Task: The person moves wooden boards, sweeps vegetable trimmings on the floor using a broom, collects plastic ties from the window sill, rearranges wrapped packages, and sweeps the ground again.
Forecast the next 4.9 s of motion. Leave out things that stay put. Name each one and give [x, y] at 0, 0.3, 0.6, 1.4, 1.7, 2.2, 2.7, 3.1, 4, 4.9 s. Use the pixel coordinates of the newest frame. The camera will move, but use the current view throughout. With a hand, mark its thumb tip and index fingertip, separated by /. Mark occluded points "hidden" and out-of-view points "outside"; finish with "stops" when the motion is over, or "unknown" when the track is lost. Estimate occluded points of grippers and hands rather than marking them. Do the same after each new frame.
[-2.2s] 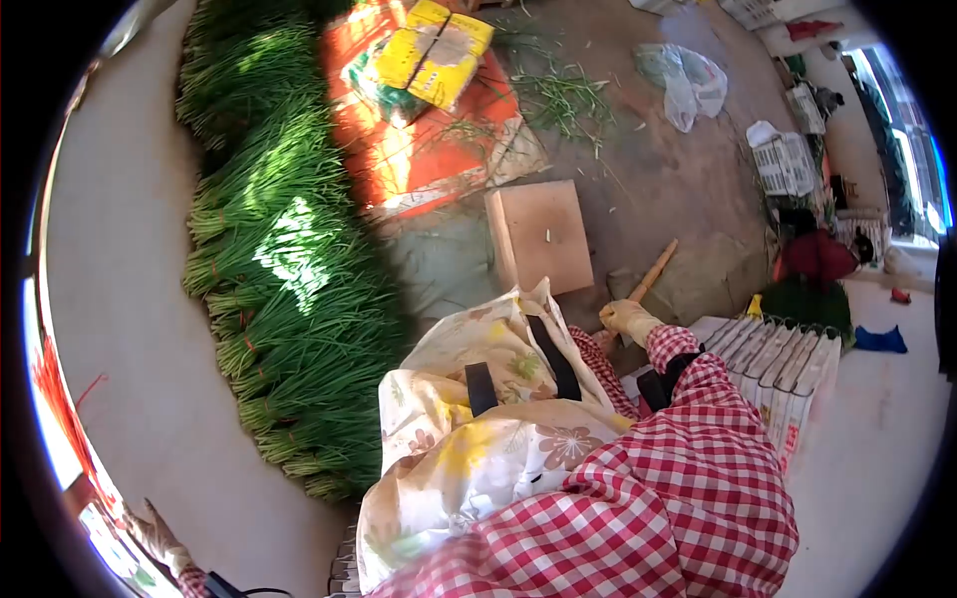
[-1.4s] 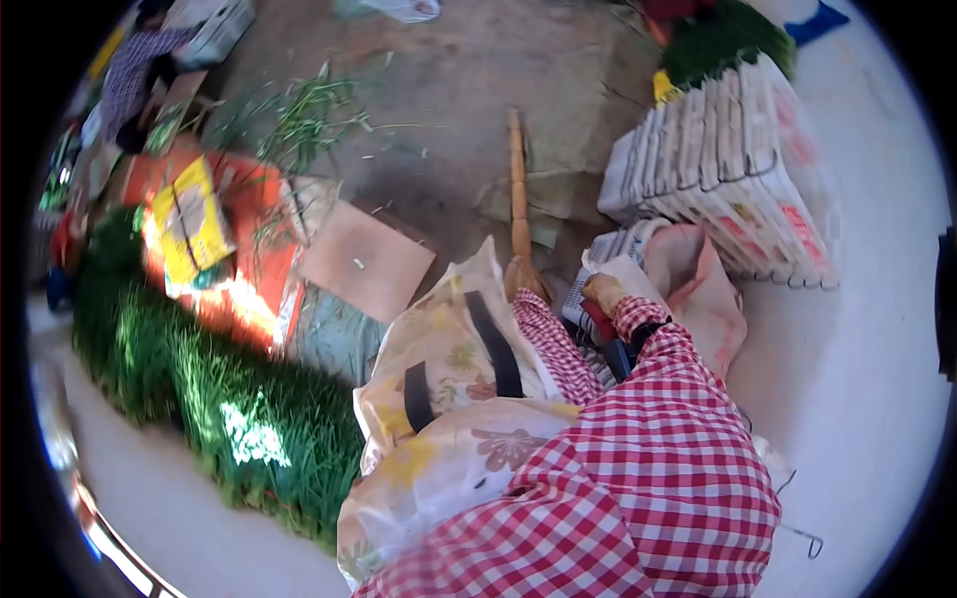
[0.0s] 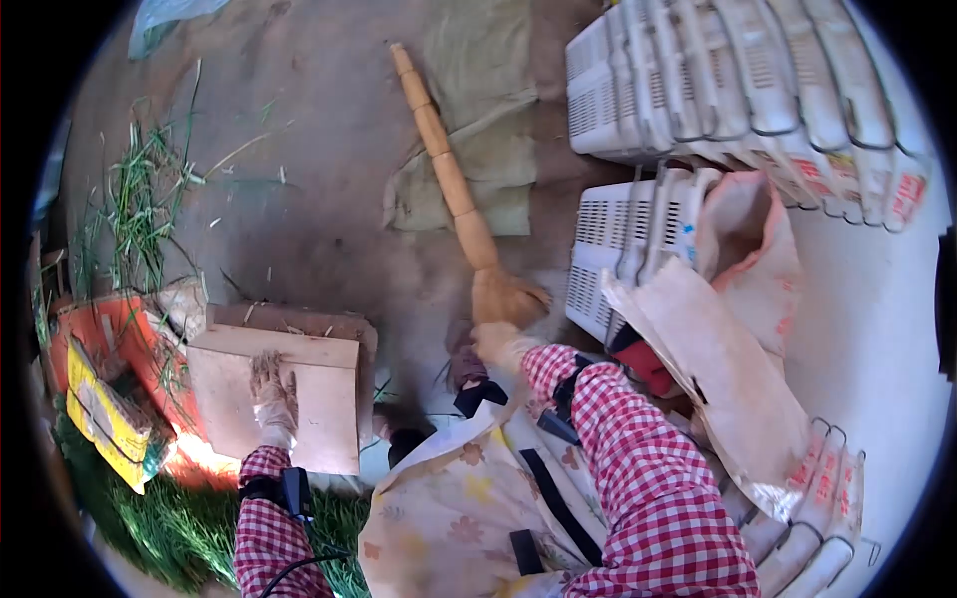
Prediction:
straw broom: [464, 212] [464, 212] [452, 192] [353, 289] [200, 475] outside [187, 578] [120, 484] [198, 393] [202, 382]
light wooden box: [278, 398] [276, 393] [278, 388] [257, 400] [252, 416] [252, 416] [252, 416] [252, 416] [252, 416] [287, 439]
left hand: [288, 376]/[269, 352] [300, 356]/[285, 343] [301, 356]/[285, 340] [300, 371]/[271, 348] [243, 562]/[209, 493] unknown
right hand: [478, 344]/[477, 340] [478, 262]/[485, 246] [458, 241]/[486, 220] [374, 350]/[383, 304] [334, 532]/[291, 481] outside/[170, 582] [217, 570]/[187, 535] [129, 468]/[74, 418] [366, 401]/[378, 388] [361, 405]/[388, 407]

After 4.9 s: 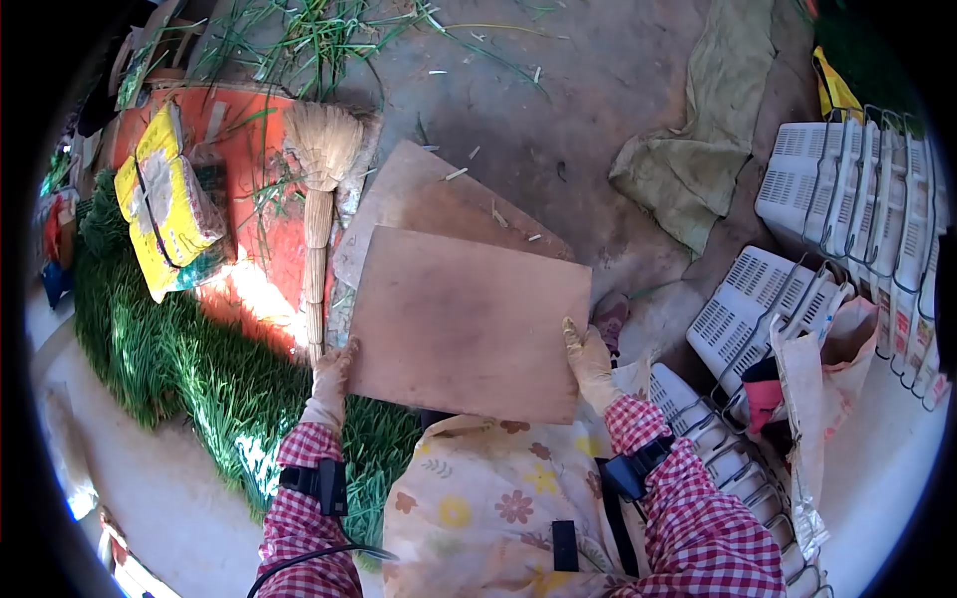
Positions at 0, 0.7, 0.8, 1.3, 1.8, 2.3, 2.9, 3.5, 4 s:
light wooden box: [470, 323] [377, 366] [361, 345] [489, 206] [613, 135] [585, 140] stops
dark wooden board: [441, 209] [441, 209] [441, 209] [441, 209] [441, 209] [441, 209] [441, 209] [398, 251] [432, 260]
left hand: [351, 340]/[356, 346] [267, 430]/[270, 407] [248, 416]/[260, 394] [336, 267]/[334, 250] [521, 100]/[507, 117] [472, 159]/[482, 165] [363, 364]/[370, 368] [394, 318]/[404, 315] [398, 273]/[398, 266]
right hand: [566, 324]/[574, 338] [469, 335]/[491, 340] [447, 314]/[478, 313] [632, 201]/[633, 223] [720, 166]/[699, 166] [665, 178]/[664, 183] [557, 255]/[580, 242] [544, 289]/[535, 300] [556, 290]/[545, 297]

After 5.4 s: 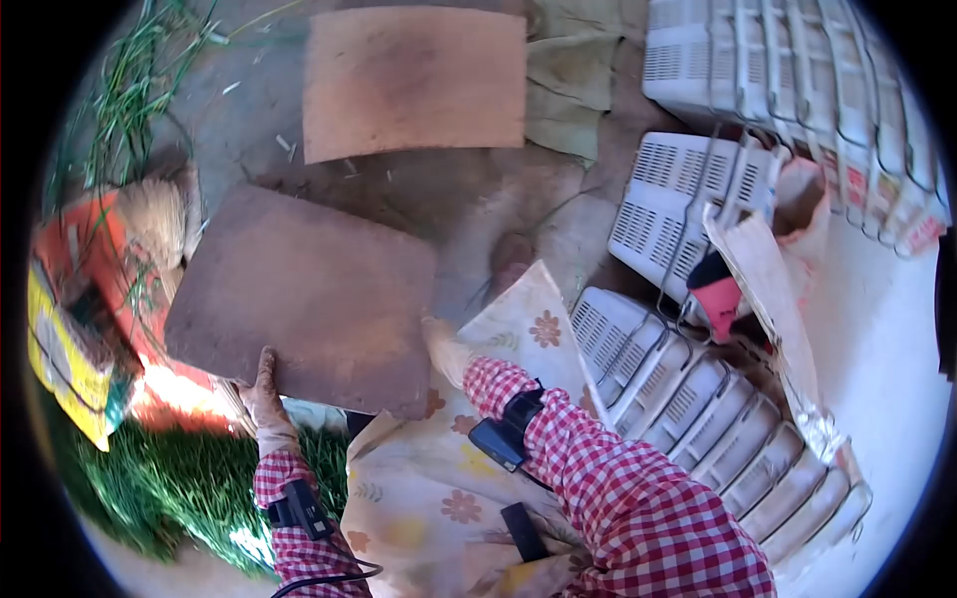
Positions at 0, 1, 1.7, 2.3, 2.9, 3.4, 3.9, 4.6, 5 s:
dark wooden board: [307, 302] [295, 314] [303, 304] [306, 305] [499, 279] [547, 242] [554, 220] stops
long green leaf: [568, 202] [559, 209] [406, 215] hidden hidden hidden hidden hidden hidden
left hand: [261, 355]/[241, 348] [208, 357]/[213, 344] [220, 347]/[221, 334] [233, 358]/[228, 343] [515, 327]/[516, 302] [569, 212]/[560, 205] [410, 359]/[411, 370] [265, 228]/[268, 197] [321, 92]/[322, 100]
right hand: [423, 308]/[425, 322] [527, 243]/[531, 250] [451, 311]/[435, 324] [433, 287]/[424, 312] [592, 369]/[576, 361] [582, 330]/[567, 315] [536, 339]/[531, 340] [529, 99]/[536, 112] [510, 74]/[516, 92]

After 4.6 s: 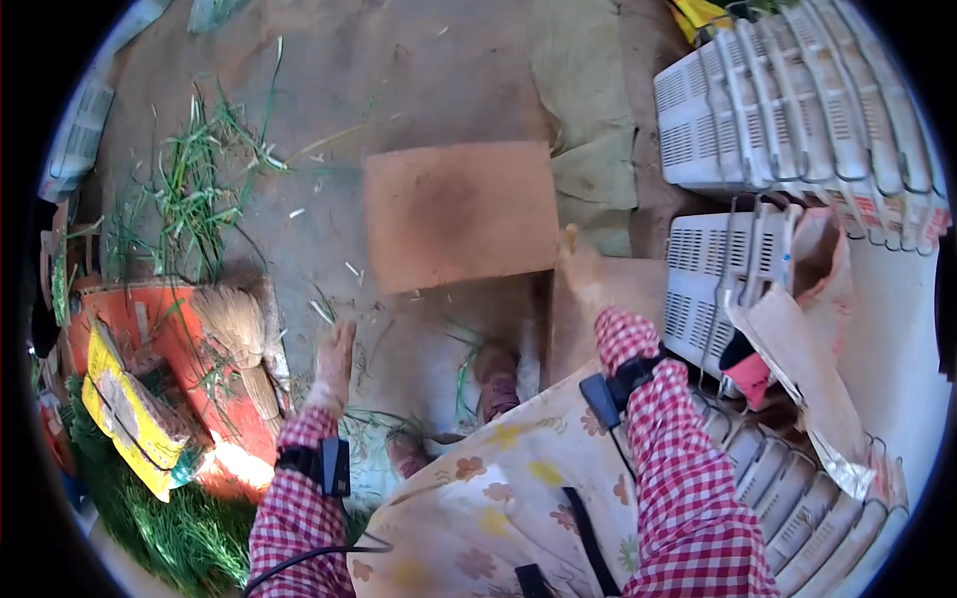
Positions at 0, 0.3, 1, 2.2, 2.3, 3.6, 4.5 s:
straw broom: [254, 381] [254, 381] [254, 381] [254, 381] [262, 402] [379, 589] [267, 575]
light wooden box: [461, 214] [460, 214] [506, 275] [617, 355] [625, 363] stops
left hand: [347, 353]/[347, 326] [381, 234]/[383, 236] [432, 239]/[415, 230] [343, 490]/[342, 494] [314, 482]/[309, 485] outside unknown
right hand: [560, 231]/[568, 238] [542, 198]/[551, 211] [622, 337]/[602, 324] [522, 433]/[517, 416] [487, 439]/[483, 421] [392, 555]/[404, 554] [251, 542]/[258, 535]

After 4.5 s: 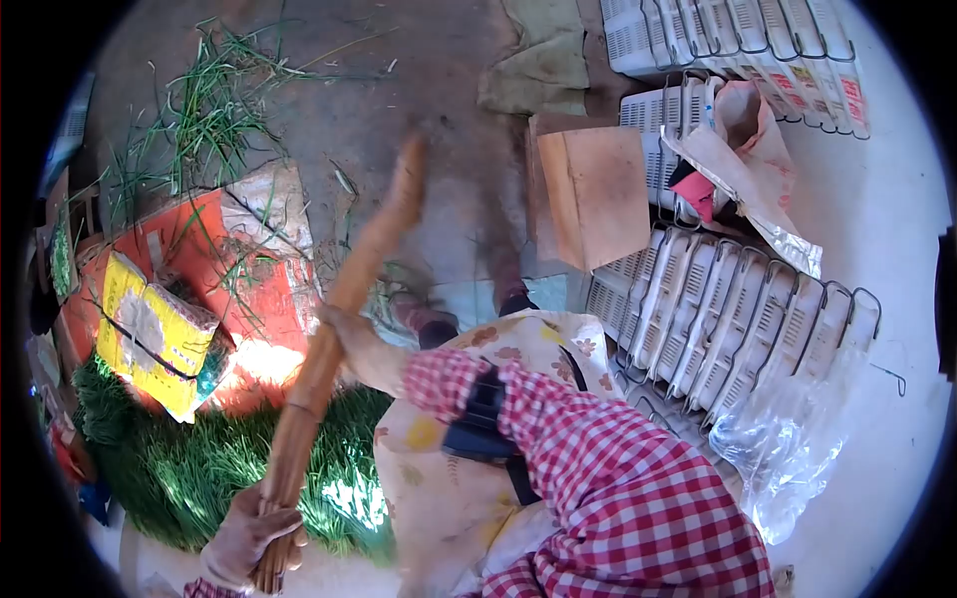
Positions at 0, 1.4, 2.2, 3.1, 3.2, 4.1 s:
straw broom: [332, 344] [452, 94] [541, 352] [425, 324] [435, 321] [272, 169]
left hand: [295, 515]/[295, 498] [337, 520]/[321, 473] [386, 425]/[379, 421] [316, 406]/[311, 412] [330, 378]/[324, 389] [140, 352]/[152, 347]
right hand: [321, 306]/[321, 316] [320, 265]/[332, 285] [467, 339]/[451, 337] [395, 306]/[381, 310] [404, 298]/[390, 301] [208, 197]/[215, 204]

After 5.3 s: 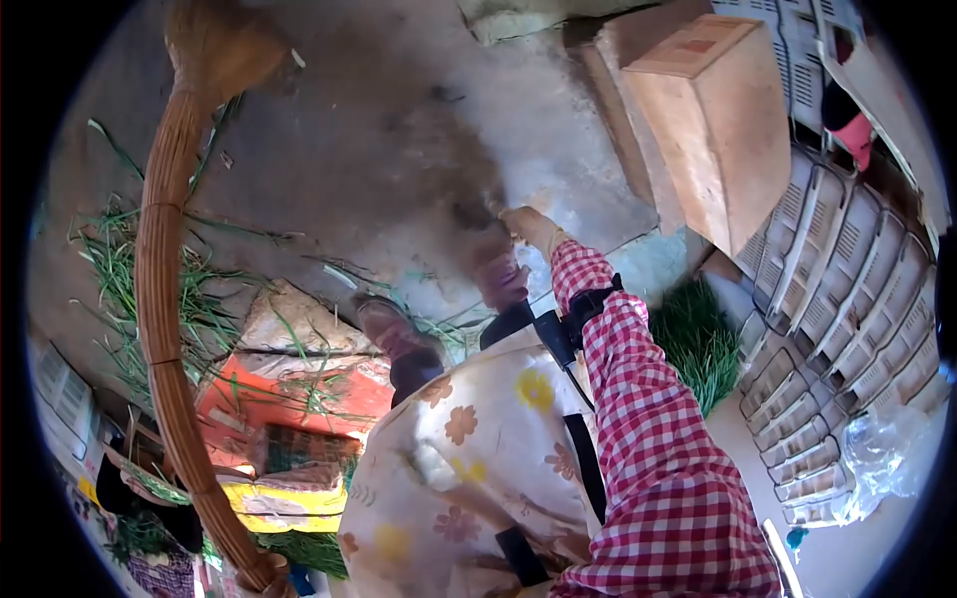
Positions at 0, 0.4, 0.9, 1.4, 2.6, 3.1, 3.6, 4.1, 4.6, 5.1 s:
straw broom: [158, 254] [163, 286] [166, 302] [174, 310] [176, 334] [160, 332] [310, 485] hidden hidden hidden
dark clump of debris: [490, 206] [483, 232] [471, 210] [236, 153] [236, 153] [236, 153] [236, 153] hidden hidden hidden
left hand: [288, 579]/[276, 559] [300, 583]/[289, 561] [302, 578]/[287, 553] [285, 574]/[277, 553] [271, 558]/[258, 534] outside outside unknown
right hand: [495, 203]/[502, 221] [499, 235]/[484, 234] [473, 236]/[487, 230] [382, 152]/[403, 150] [441, 246]/[449, 241] [245, 174]/[280, 164] [304, 534]/[342, 494] [101, 476]/[118, 474] unknown

